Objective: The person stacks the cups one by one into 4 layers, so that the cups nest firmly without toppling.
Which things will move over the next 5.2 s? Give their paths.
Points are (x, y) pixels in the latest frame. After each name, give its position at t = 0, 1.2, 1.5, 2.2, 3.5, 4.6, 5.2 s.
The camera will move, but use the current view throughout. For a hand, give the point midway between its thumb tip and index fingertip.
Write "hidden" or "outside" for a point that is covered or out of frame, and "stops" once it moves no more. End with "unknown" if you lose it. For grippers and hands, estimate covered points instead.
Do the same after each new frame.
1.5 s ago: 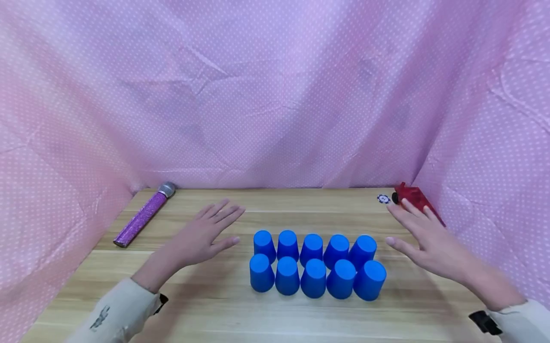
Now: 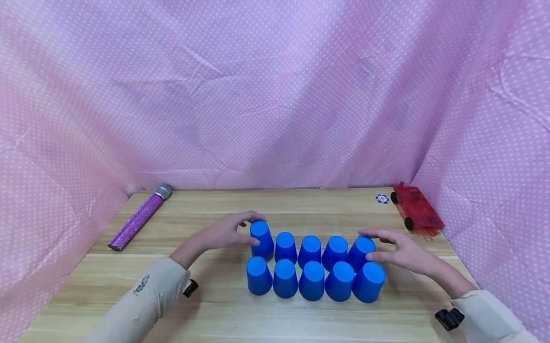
blue plastic cup: (262, 238) (300, 214) (302, 215) stops
blue plastic cup: (361, 252) (361, 252) (361, 252) (361, 252) (360, 251) (348, 221) (329, 215)
left hand: (261, 233) (303, 206) (303, 207) (307, 212) (284, 243) stops
right hand: (363, 245) (362, 248) (361, 248) (362, 248) (362, 249) (349, 213) (329, 205)

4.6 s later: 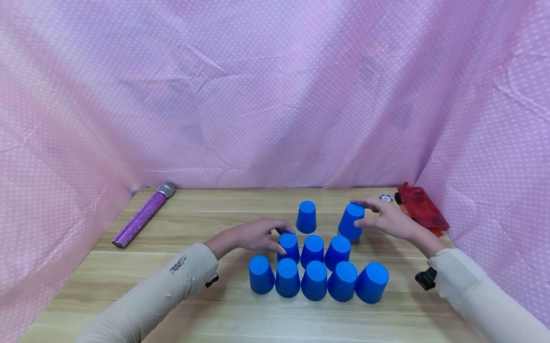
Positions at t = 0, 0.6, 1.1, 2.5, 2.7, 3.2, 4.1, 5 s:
blue plastic cup: (352, 221) (332, 215) (328, 217) stops
blue plastic cup: (289, 247) (289, 247) (289, 247) (289, 247) (289, 247) (289, 247) (289, 247) (286, 232)
left hand: (289, 246) (289, 246) (288, 246) (289, 247) (289, 247) (289, 247) (289, 247) (285, 224)
right hand: (352, 213) (332, 205) (329, 208) (327, 211) (328, 210) (347, 216) (337, 249) (337, 250)

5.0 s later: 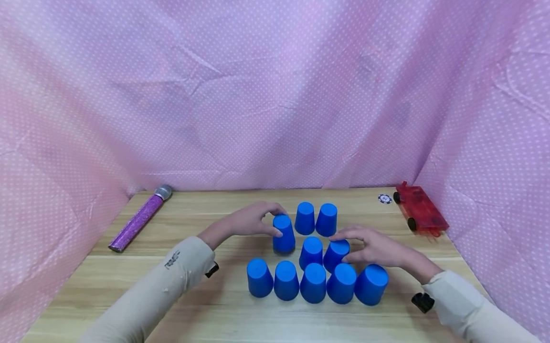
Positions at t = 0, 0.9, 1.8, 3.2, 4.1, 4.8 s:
blue plastic cup: (284, 234) (282, 216) (284, 218) (283, 213) stops
blue plastic cup: (336, 253) (336, 253) (336, 253) (337, 254) (339, 252) (355, 228)
left hand: (283, 227) (283, 209) (284, 211) (316, 251) stops

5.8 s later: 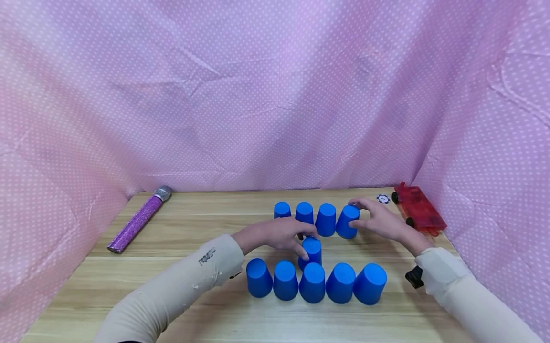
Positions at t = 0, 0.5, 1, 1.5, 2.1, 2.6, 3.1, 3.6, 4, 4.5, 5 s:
blue plastic cup: (311, 252) (311, 252) (311, 252) (311, 252) (311, 252) (311, 253) (311, 248) (300, 201) (293, 192) stops
left hand: (313, 252) (312, 252) (313, 252) (313, 252) (313, 252) (313, 254) (313, 247) (300, 193) (292, 182) (292, 185) (292, 187)
right hand: (349, 214) (348, 214) (348, 214) (368, 215) (373, 278) stops

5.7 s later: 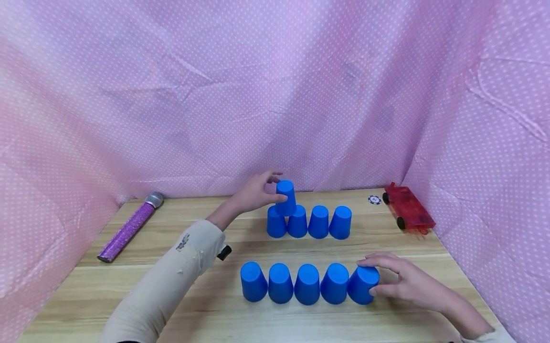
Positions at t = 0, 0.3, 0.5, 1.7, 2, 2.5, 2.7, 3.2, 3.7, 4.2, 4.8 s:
blue plastic cup: (363, 284) (363, 284) (363, 284) (363, 284) (363, 284) (362, 283) (366, 276) (366, 243) (358, 216) (345, 200) (336, 199)
left hand: (282, 186) (271, 186) (263, 214) (252, 274) (250, 277) stops
right hand: (364, 280) (364, 280) (364, 280) (363, 281) (363, 281) (363, 280) (367, 270) (370, 237) (362, 209) (349, 192) (338, 189)

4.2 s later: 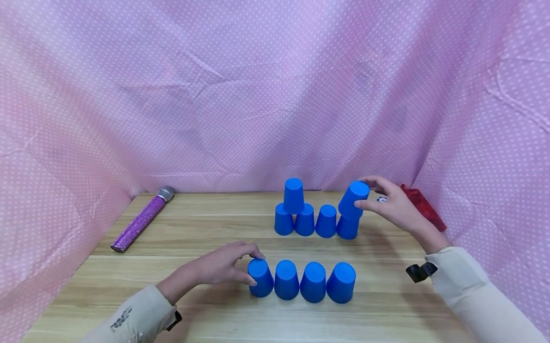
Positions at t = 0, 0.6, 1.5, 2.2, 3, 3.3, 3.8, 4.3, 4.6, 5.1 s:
blue plastic cup: (354, 200) (345, 199) stops
right hand: (358, 192) (347, 189) (344, 189) (346, 189) (367, 190) (375, 219) (341, 272) (339, 277) stops

